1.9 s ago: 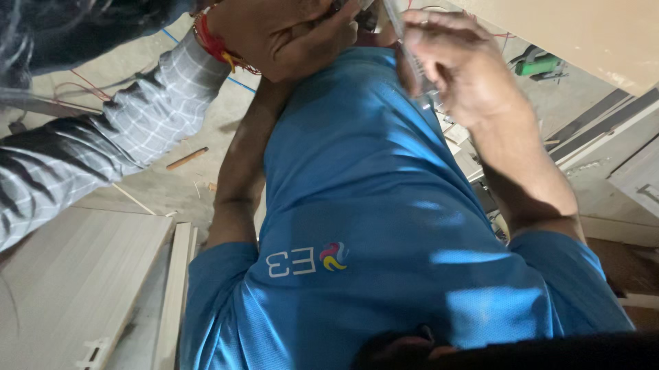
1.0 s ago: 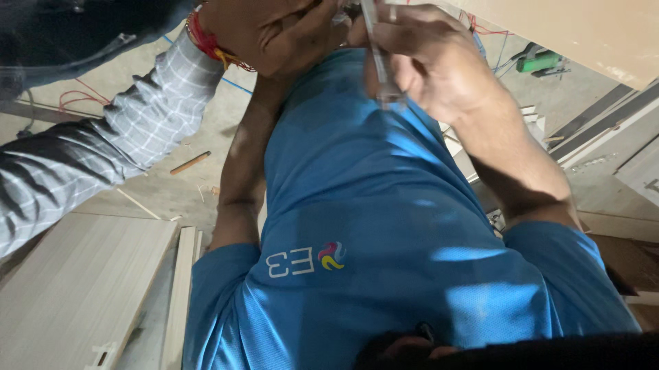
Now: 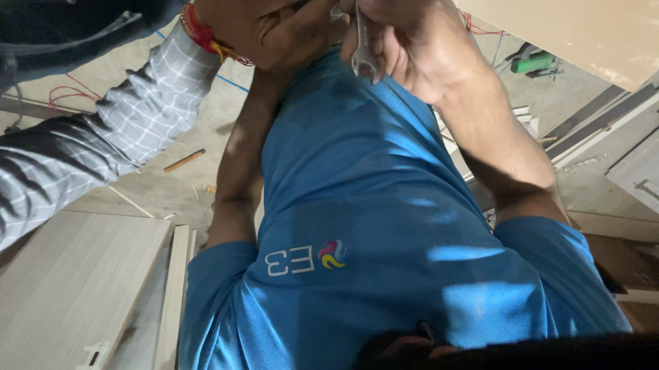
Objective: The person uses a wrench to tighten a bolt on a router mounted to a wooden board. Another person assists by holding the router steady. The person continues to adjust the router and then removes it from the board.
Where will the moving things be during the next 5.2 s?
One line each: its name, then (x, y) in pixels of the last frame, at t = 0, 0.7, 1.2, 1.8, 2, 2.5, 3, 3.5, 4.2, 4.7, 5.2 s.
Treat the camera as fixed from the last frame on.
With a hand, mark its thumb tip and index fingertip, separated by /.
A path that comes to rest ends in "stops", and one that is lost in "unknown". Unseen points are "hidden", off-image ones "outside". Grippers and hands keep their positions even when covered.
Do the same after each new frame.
silver open-end wrench: (361, 36) (414, 36) (419, 47) (425, 43) (378, 47) (429, 19) (392, 9) (382, 13) (368, 4) (359, 10) (374, 4)
trim router with clear base: (342, 10) (356, 17) (362, 19) (365, 19) (349, 18) (349, 15) (342, 13) (342, 13) (334, 10) (331, 21) (342, 15)
left hand: (305, 31)/(315, 11) (327, 28)/(336, 16) (330, 21)/outside (334, 23)/(347, 1) (328, 42)/(338, 31) (330, 29)/(341, 7) (328, 30)/(335, 8) (326, 29)/(330, 9) (329, 28)/(329, 10) (318, 26)/(314, 7) (327, 38)/(335, 23)
right hand: (375, 4)/(357, 22) outside/(379, 14) (413, 19)/(399, 29) (410, 14)/(396, 25) (384, 9)/(370, 30) (385, 28)/(390, 48) (370, 14)/(360, 10) (359, 18)/(351, 13) (352, 18)/(348, 6) (343, 24)/(337, 8) (352, 22)/(349, 16)

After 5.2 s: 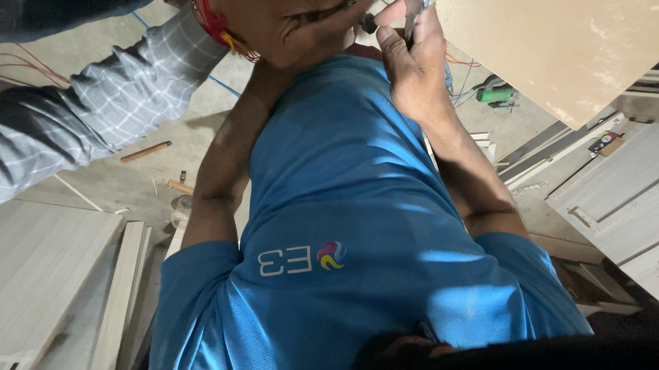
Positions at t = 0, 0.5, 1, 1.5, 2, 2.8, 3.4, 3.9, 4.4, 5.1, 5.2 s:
silver open-end wrench: (412, 16) (474, 27) (449, 65) (428, 56) (391, 50) (454, 50) (445, 46) (444, 37) (422, 36) (401, 45) (391, 40)
trim router with clear base: (366, 21) (367, 14) (364, 17) (367, 23) (372, 20) (378, 23) hidden hidden (376, 32) (375, 27) hidden
left hand: (347, 39)/(356, 27) (350, 41)/(357, 22) (320, 32)/(332, 14) (324, 27)/(337, 29) (347, 46)/(370, 26) (346, 22)/(371, 12) (342, 25)/(354, 11) (338, 37)/(340, 31) (347, 35)/(361, 25) (349, 33)/(348, 27) (350, 35)/(347, 34)
right hand: (387, 29)/(387, 22) (458, 57)/(473, 19) (455, 54)/(440, 42) (441, 41)/(435, 33) (418, 22)/(398, 37) (450, 21)/(439, 39) (454, 40)/(441, 37) (443, 45)/(439, 48) (425, 37)/(422, 43) (419, 34)/(398, 38) (411, 31)/(390, 57)

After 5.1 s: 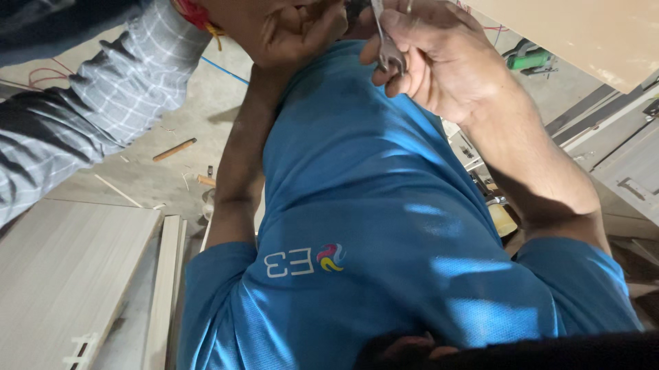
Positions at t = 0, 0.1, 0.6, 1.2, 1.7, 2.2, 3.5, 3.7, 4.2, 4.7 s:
silver open-end wrench: (381, 26) (367, 23) (336, 40) (438, 18) (412, 24) hidden outside stops
trim router with clear base: (355, 10) hidden hidden hidden hidden hidden (284, 0) (273, 3) (267, 11) (276, 16)
left hand: (329, 23)/(326, 16) (333, 25)/(329, 24) (326, 31)/(319, 22) (338, 39)/(348, 13) (331, 14)/(352, 5) (337, 40)/(338, 16) outside (298, 18)/outside (282, 115)/(267, 107) (329, 96)/(329, 70)
right hand: (394, 10)/(374, 19) (383, 9)/(366, 42) (371, 5)/(348, 42) (435, 1)/(434, 14) (410, 10)/(410, 38) outside/(374, 27) outside (305, 54)/outside (280, 59)/(265, 5) (296, 27)/(300, 37)

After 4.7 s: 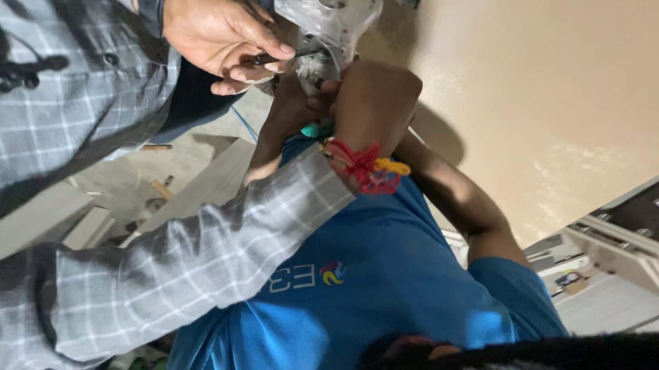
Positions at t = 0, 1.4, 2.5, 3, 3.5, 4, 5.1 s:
trim router with clear base: (321, 64) hidden (324, 71) (318, 77) (322, 77) (321, 81) (321, 73)
left hand: (340, 129)/(346, 111) (319, 111)/(320, 86) (211, 28)/(258, 46) (323, 109)/(318, 78) (324, 108)/(322, 78) (325, 116)/(319, 73) (326, 110)/(319, 60)
right hand: (330, 77)/(329, 85) (310, 102)/(325, 42) (305, 93)/(328, 43) (307, 94)/(326, 51) (309, 92)/(323, 56) (310, 101)/(342, 38) (311, 91)/(336, 35)

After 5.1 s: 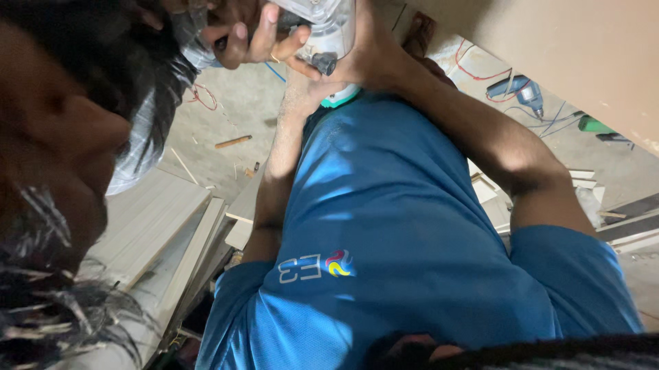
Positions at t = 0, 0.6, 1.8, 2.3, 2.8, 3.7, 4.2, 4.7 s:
trim router with clear base: (329, 46) (334, 37) (331, 38) (333, 39) (330, 39) (332, 42) (323, 51) (335, 29)
left hand: (346, 84)/(327, 29) (349, 81)/(339, 42) (349, 80)/(328, 36) (347, 88)/(340, 60) (347, 84)/(335, 38) (347, 85)/(343, 39) (339, 93)/(336, 51) (347, 74)/(339, 40)
right hand: (318, 71)/outside (319, 74)/(320, 21) (317, 78)/(313, 26) (316, 76)/(317, 23) (316, 76)/(321, 12) (319, 79)/(320, 24) (312, 88)/(319, 19) (315, 66)/(322, 1)

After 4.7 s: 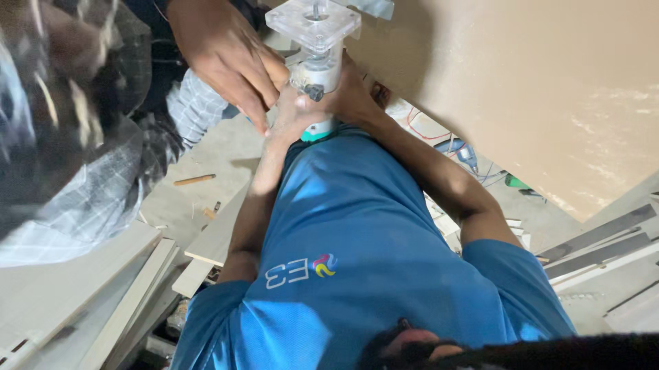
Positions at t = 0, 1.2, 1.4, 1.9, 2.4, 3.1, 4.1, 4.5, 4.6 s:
trim router with clear base: (318, 74) (316, 78) (316, 75) (316, 76) (313, 79) (314, 89) (321, 80) stops
left hand: (326, 112)/(320, 84) (326, 115)/(300, 61) (326, 117)/(317, 74) (325, 117)/(315, 84) (322, 117)/(316, 83) (321, 126)/(322, 96) (330, 118)/(318, 81) (332, 118)/(324, 81) (335, 118)/(324, 78)
right hand: (300, 102)/(309, 51) (301, 106)/(309, 45) (300, 105)/(306, 48) (299, 104)/(305, 47) (300, 111)/(314, 50) (305, 120)/(333, 46) (307, 109)/(311, 57) (303, 108)/(320, 49) (304, 110)/(320, 47)

